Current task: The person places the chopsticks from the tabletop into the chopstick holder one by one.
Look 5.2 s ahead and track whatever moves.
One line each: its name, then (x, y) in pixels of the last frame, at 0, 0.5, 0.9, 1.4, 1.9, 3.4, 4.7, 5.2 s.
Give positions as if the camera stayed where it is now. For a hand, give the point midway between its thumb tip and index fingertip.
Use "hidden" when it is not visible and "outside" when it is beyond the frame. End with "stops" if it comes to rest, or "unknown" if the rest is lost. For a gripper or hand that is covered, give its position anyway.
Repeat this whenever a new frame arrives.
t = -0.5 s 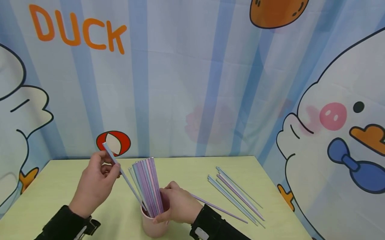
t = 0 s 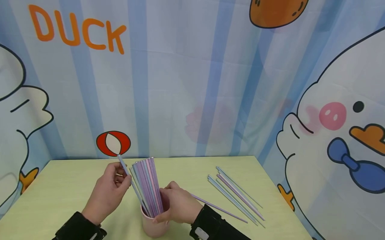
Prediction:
purple chopstick: (217, 208) (217, 208) (217, 208) (217, 208) hidden (201, 193) (177, 161) (170, 172)
left hand: (133, 167) (140, 180) (152, 192) (160, 196) (161, 197) unknown
right hand: (156, 201) (156, 200) (156, 198) (164, 192) (180, 187) (202, 190) (180, 146) (172, 156)

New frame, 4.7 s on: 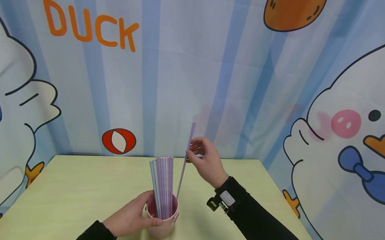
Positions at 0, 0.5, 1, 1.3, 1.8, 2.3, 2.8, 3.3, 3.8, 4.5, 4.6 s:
purple chopstick: (185, 162) (177, 173) (175, 179) (173, 183) (173, 185) stops
pale green chopstick: (237, 204) (237, 204) (237, 204) (237, 204) (237, 204) (237, 204) (237, 204) (237, 204) (217, 191) (213, 197) (213, 197)
right hand: (188, 147) (179, 157) (176, 169) (175, 173) (175, 178) (194, 177) (221, 185) (222, 191) (221, 192) (217, 195) (217, 194)

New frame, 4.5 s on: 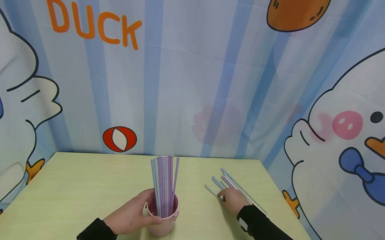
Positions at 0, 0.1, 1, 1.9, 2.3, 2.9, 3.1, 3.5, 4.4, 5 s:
pale green chopstick: (217, 196) (217, 196) (215, 187) (196, 159) (184, 171) (178, 179) (177, 183) stops
right hand: (217, 194) (217, 194) (210, 173) (199, 147) (188, 154) (179, 169) (178, 174) (177, 179) (217, 184) (224, 190)

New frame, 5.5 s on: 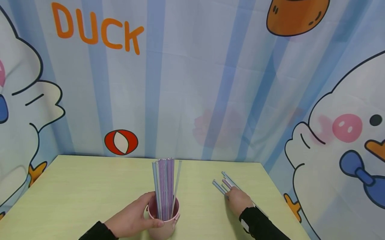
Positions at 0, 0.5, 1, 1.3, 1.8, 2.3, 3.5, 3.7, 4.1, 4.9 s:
blue chopstick: (221, 191) (219, 195) (214, 202) (217, 204) (208, 176) (197, 162) (178, 184) (178, 186) (177, 188) hidden
right hand: (224, 193) (219, 195) (214, 196) (209, 188) (206, 165) (199, 149) (180, 174) (179, 177) (178, 182) (214, 185)

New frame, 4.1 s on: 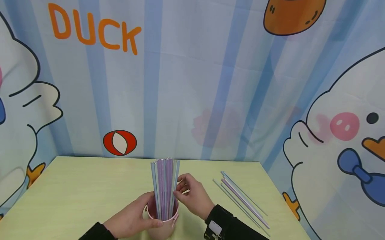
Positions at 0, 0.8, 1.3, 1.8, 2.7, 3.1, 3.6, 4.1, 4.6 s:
pale green chopstick: (236, 203) (236, 203) (221, 189) (221, 190) (211, 202) (208, 198) (202, 187) (194, 167) (189, 164)
right hand: (177, 182) (213, 185) (223, 189) (222, 191) (211, 197) (206, 191) (198, 172) (196, 154) (191, 152)

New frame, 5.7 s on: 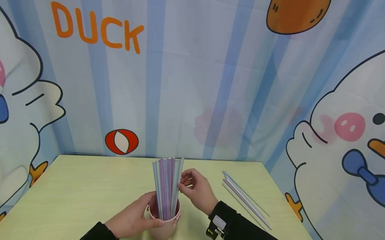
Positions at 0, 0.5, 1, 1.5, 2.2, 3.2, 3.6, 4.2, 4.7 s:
pale green chopstick: (244, 207) (244, 207) (244, 207) (237, 199) (229, 191) (222, 197) (219, 200) (221, 202) (208, 179)
right hand: (181, 176) (180, 179) (182, 181) (209, 182) (228, 189) (221, 191) (217, 193) (210, 183) (206, 164)

